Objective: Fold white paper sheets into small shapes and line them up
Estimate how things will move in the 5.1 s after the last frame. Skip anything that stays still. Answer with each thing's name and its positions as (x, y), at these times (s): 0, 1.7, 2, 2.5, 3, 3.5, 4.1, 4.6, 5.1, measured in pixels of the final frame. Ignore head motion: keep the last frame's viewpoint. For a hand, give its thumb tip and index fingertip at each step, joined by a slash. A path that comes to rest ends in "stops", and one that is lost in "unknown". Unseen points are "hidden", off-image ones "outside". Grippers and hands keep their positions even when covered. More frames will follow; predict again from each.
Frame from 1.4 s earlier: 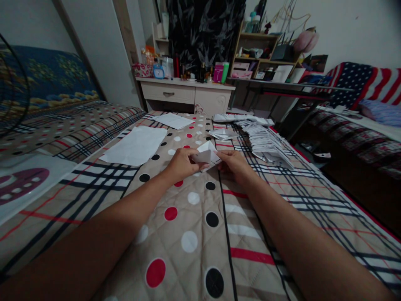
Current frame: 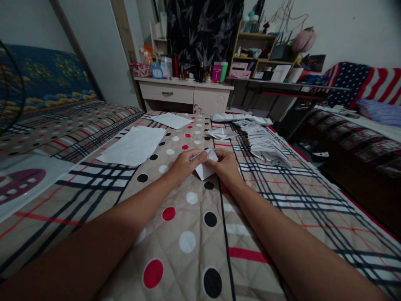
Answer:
folded white paper boat: (206, 165) (201, 153) (200, 163) (196, 169) (204, 156) (208, 162) (207, 161) (207, 163) (208, 170)
left hand: (209, 154)/(208, 159) (203, 152)/(203, 151) (200, 155)/(201, 156) (200, 157)/(207, 150) (207, 162)/(201, 142) (202, 162)/(207, 147) (201, 163)/(207, 146) (202, 155)/(209, 149) (209, 158)/(216, 155)
right hand: (202, 159)/(205, 159) (204, 154)/(199, 149) (202, 160)/(200, 145) (198, 165)/(197, 161) (212, 151)/(213, 162) (210, 156)/(214, 163) (209, 155)/(210, 160) (206, 153)/(212, 163) (205, 157)/(213, 164)

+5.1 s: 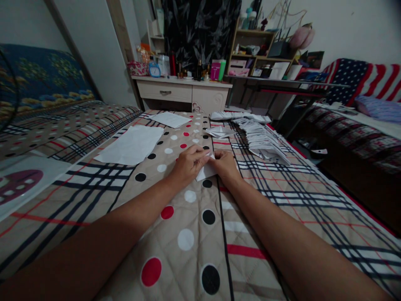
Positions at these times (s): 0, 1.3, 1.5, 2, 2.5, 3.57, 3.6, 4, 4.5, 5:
left hand: (207, 157)/(214, 153) (200, 167)/(200, 155) (200, 168)/(201, 153) (200, 169)/(201, 156) (194, 171)/(197, 170) (197, 171)/(196, 165) (197, 171)/(196, 165) (193, 171)/(196, 170) (190, 172)/(195, 173) (196, 176)/(192, 173)
right hand: (203, 156)/(211, 162) (204, 163)/(205, 155) (204, 163)/(205, 154) (205, 161)/(205, 153) (210, 172)/(204, 171) (209, 171)/(208, 166) (209, 171)/(208, 166) (211, 171)/(209, 171) (212, 173)/(208, 174) (202, 175)/(206, 162)

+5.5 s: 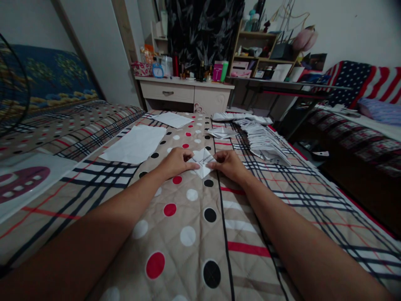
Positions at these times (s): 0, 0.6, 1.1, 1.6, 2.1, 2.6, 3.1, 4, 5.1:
folded white paper boat: (203, 161) (202, 161) (200, 160) (200, 160) (200, 158) (199, 162) (195, 160) (199, 150) (200, 164)
left hand: (200, 166)/(195, 164) (190, 163)/(195, 167) (198, 165)/(189, 170) (196, 161)/(189, 165) (199, 165)/(191, 159) (202, 154)/(197, 162) (198, 146)/(187, 159) (204, 158)/(201, 141) (197, 163)/(200, 159)
right hand: (207, 165)/(211, 166) (216, 166)/(210, 165) (208, 163)/(208, 164) (207, 159)/(210, 161) (204, 163)/(209, 161) (198, 164)/(203, 166) (193, 163)/(198, 165) (204, 155)/(207, 161) (202, 160)/(204, 163)

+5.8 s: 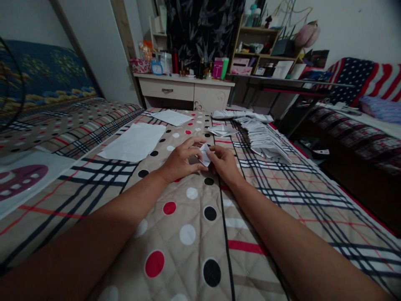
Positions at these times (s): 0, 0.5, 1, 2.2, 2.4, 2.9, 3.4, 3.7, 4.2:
folded white paper boat: (204, 155) (198, 154) (201, 152) (197, 160) (200, 156) (200, 162) (199, 154) (202, 155) (202, 158)
left hand: (207, 167)/(202, 162) (204, 152)/(197, 147) (208, 152)/(202, 146) (201, 146)/(195, 160) (200, 146)/(198, 154) (204, 151)/(197, 160) (202, 147)/(200, 144) (203, 150)/(207, 150) (205, 151)/(208, 152)
right hand: (206, 152)/(206, 155) (199, 153)/(202, 162) (201, 152)/(207, 164) (198, 157)/(201, 161) (203, 153)/(204, 157) (201, 154)/(208, 164) (205, 150)/(208, 162) (204, 154)/(204, 152) (203, 155)/(204, 153)

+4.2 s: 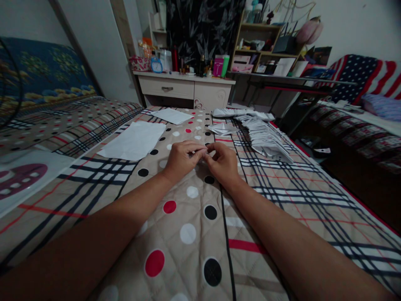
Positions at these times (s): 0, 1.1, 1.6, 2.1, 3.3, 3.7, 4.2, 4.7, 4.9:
left hand: (205, 149)/(208, 150) (207, 151)/(206, 151) (208, 151)/(207, 152) (207, 151)/(206, 152) (186, 152)/(193, 156) (189, 159)/(195, 157) (199, 158)/(193, 156) (195, 155)/(195, 154) (196, 155)/(192, 157)
right hand: (203, 153)/(205, 152) (208, 153)/(207, 152) (207, 153)/(208, 154) (207, 154)/(207, 154) (219, 152)/(212, 150) (207, 159)/(209, 156) (204, 158)/(209, 158) (208, 157)/(209, 154) (211, 155)/(210, 155)

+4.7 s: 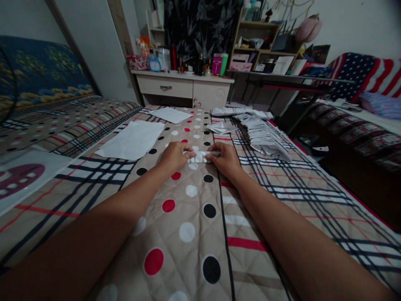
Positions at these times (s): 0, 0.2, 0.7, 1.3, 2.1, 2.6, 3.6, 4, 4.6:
folded white paper boat: (200, 156) (200, 158) (199, 158) (199, 159) (197, 158) (198, 153) (202, 157) (222, 138) (225, 134)
left hand: (194, 154)/(194, 153) (194, 154)/(191, 156) (190, 152)/(180, 157) (195, 158)/(187, 153) (191, 163)/(186, 154) (191, 156)/(189, 150) (196, 155)/(197, 153) (196, 149)/(194, 148) (192, 151)/(194, 151)
right hand: (207, 156)/(208, 153) (210, 154)/(209, 154) (212, 153)/(212, 153) (213, 154)/(213, 154) (208, 158)/(208, 155) (212, 153)/(212, 152) (210, 153)/(209, 156) (235, 138)/(234, 140) (238, 136)/(237, 137)

